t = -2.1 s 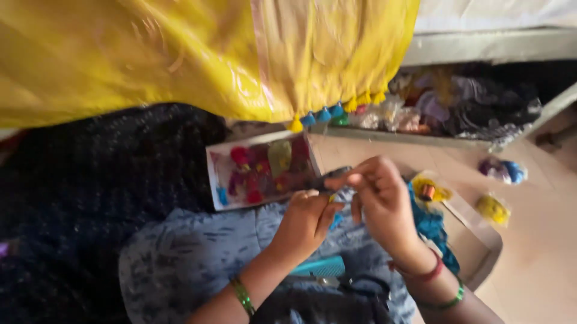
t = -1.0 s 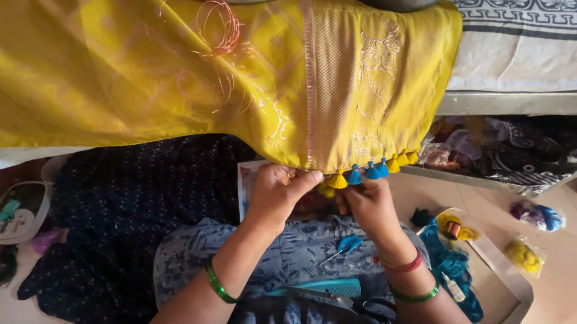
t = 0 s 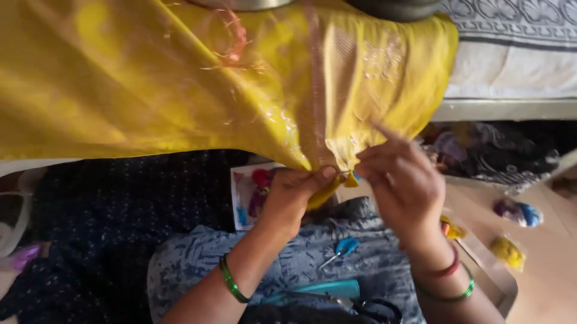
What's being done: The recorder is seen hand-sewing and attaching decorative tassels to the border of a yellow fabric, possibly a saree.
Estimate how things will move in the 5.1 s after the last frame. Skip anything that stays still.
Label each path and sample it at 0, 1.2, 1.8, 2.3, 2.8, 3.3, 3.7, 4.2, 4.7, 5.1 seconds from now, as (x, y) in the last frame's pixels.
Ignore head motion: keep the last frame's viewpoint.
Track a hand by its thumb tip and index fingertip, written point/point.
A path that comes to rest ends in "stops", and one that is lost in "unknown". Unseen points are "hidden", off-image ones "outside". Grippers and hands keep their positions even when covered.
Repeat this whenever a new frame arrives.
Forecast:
yellow saree with tassels: (239, 86) (251, 91) (248, 92) (245, 90) (254, 88) (245, 90) (237, 99) (241, 103) (259, 137) (253, 124)
yellow thread bunch on a needle: (320, 195) (332, 182) (326, 180) (342, 165) (325, 186) (321, 184) (309, 184) (310, 182) (311, 181) (313, 178)
teal comb: (320, 290) (320, 290) (320, 290) (320, 290) (320, 290) (320, 290) (320, 290) (320, 290) (320, 290) (306, 296)
left hand: (328, 170)/(336, 171) (325, 165)/(335, 160) (331, 187)/(329, 164) (326, 167)/(336, 171) (324, 180)/(335, 188) (305, 178)/(307, 166) (169, 165)/(173, 155) (315, 168)/(318, 160) (321, 167)/(324, 155) (320, 162)/(323, 149)
right hand: (354, 166)/(356, 164) (369, 150)/(378, 145) (361, 157)/(369, 152) (381, 139)/(388, 135) (340, 236)/(335, 218) (331, 164)/(322, 162) (319, 164)/(313, 168) (328, 177)/(317, 181) (332, 266)/(325, 264) (319, 298)/(317, 289)

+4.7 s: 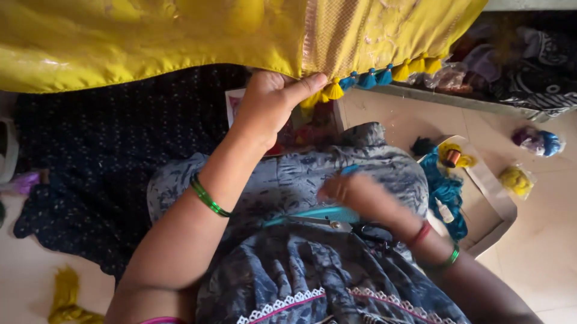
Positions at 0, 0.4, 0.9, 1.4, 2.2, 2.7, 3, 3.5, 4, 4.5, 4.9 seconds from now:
yellow saree with tassels: (239, 38) (229, 20) outside outside outside outside outside outside outside outside outside
yellow thread bunch on a needle: (309, 101) (311, 98) (314, 93) (308, 99) (317, 105) (317, 93) hidden hidden hidden (322, 101) (323, 103)
teal comb: (316, 215) (303, 225) (398, 98) (376, 128) (380, 140) (315, 210) stops
left hand: (321, 80)/(325, 65) (320, 73)/(324, 57) (323, 77)/(319, 58) (323, 76)/(326, 75) (329, 79)/(332, 76) (321, 100)/(329, 109) (325, 108)/(317, 95) (317, 88)/(325, 89) (317, 94)/(316, 92) (311, 82)/(320, 85) (309, 85)/(318, 88)
right hand: (331, 195)/(324, 194) (317, 225)/(315, 216) (399, 115)/(375, 92) (377, 131)/(358, 118) (384, 150)/(360, 132) (348, 107)/(345, 105) (333, 88)/(318, 94) (336, 103)/(339, 104) (237, 21)/(237, 20) (343, 129)/(337, 128) (337, 131)/(331, 128)

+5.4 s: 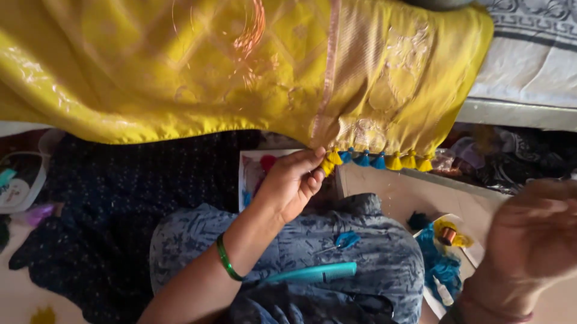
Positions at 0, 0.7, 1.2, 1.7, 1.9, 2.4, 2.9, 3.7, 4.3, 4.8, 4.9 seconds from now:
yellow saree with tassels: (252, 72) (260, 77) (259, 84) (253, 76) (250, 66) (245, 60) (256, 67) (244, 64) (252, 73) (254, 69) (259, 65)
yellow thread bunch on a needle: (327, 167) (334, 176) (336, 177) (326, 186) (322, 181) (327, 174) (332, 167) (307, 170) (314, 170) (319, 170) (324, 170)
left hand: (317, 153)/(321, 156) (330, 161)/(334, 169) (334, 161)/(339, 168) (333, 177)/(337, 171) (327, 171)/(333, 170) (325, 163)/(326, 153) (322, 169)/(326, 164) (316, 171)/(318, 169) (318, 170)/(324, 166) (328, 173)/(319, 168) (329, 177)/(316, 168)
right hand: (525, 236)/(542, 221) (337, 212)/(337, 185) (329, 209)/(339, 189) (365, 159)/(357, 154) (329, 156)/(320, 149) (329, 140)/(324, 135) (361, 176)/(351, 168) (334, 173)/(331, 162) (318, 152)/(309, 146) (337, 165)/(335, 167) (338, 163)/(336, 166)

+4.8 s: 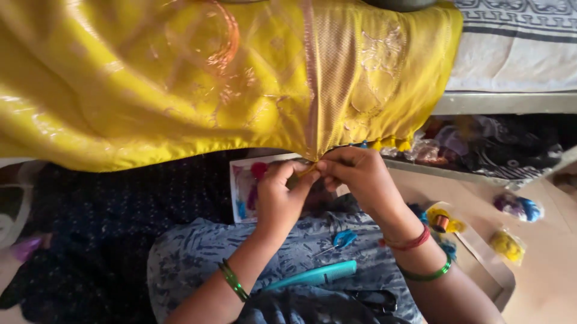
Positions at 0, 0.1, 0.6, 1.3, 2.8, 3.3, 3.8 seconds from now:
yellow thread bunch on a needle: (307, 171) (311, 171) (310, 172) (323, 169) (322, 169) (323, 170) (319, 159)
left hand: (315, 173)/(306, 169) (316, 177)/(304, 169) (300, 162)/(294, 158) (324, 179)/(323, 174) (311, 181)/(320, 169) (305, 165)/(301, 166) (312, 152)/(312, 152)
right hand: (323, 164)/(322, 166) (324, 162)/(323, 166) (321, 164)/(323, 166) (337, 176)/(331, 169) (336, 175)/(333, 171) (339, 172)/(330, 164) (332, 173)/(328, 165)

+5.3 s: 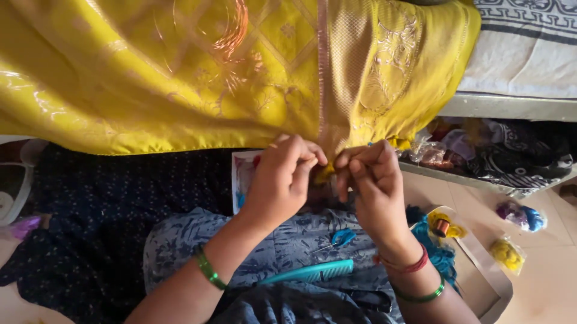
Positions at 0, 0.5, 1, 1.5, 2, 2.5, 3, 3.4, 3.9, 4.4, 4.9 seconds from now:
yellow saree with tassels: (245, 76) (240, 73) (246, 78) (239, 72) (229, 59) (228, 58) (236, 55) (232, 61) stops
yellow thread bunch on a needle: (324, 174) (324, 174) (332, 171) (320, 160) (323, 161) (312, 153) (303, 147) (302, 155) (282, 174) (291, 172) (347, 227)
black-handled scissors: hidden hidden hidden (392, 290) (374, 223) (416, 211) (366, 164) (350, 161) (386, 263) (364, 280) (364, 280)
left hand: (314, 157)/(307, 158) (315, 183)/(314, 179) (309, 161)/(306, 161) (300, 152)/(298, 151) (294, 161)/(292, 160) (312, 138)/(316, 137) (312, 147)/(319, 149) (309, 147)/(317, 150) (287, 171)/(293, 173) (286, 169)/(293, 167) (233, 169)/(235, 165)
right hand: (351, 163)/(355, 161) (332, 198)/(325, 191) unknown

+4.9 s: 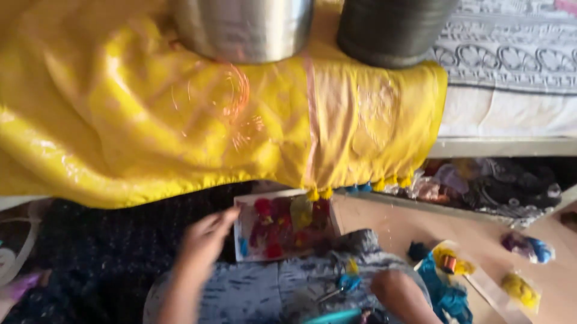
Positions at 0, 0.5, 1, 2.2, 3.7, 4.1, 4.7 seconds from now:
yellow saree with tassels: (230, 112) (244, 106) (260, 112) (293, 108) (288, 150) stops
yellow thread bunch on a needle: (352, 267) (357, 290) (357, 290) (357, 290) (341, 302) (349, 300) (349, 303)
blue thread bunch on a needle: (348, 283) (348, 283) (348, 283) (348, 283) (348, 283) (349, 266) (301, 244)
dark metal pot: (394, 31) (412, 8) outside (445, 48) hidden hidden hidden
shiny steel pot: (244, 29) (244, 29) outside (320, 44) hidden hidden hidden
left hand: (236, 215)/(237, 210) outside outside unknown
right hand: (372, 278)/(374, 278) outside outside (486, 112)/(520, 96) (382, 308)/(377, 301) (366, 305)/(366, 302) (373, 300)/(374, 298)

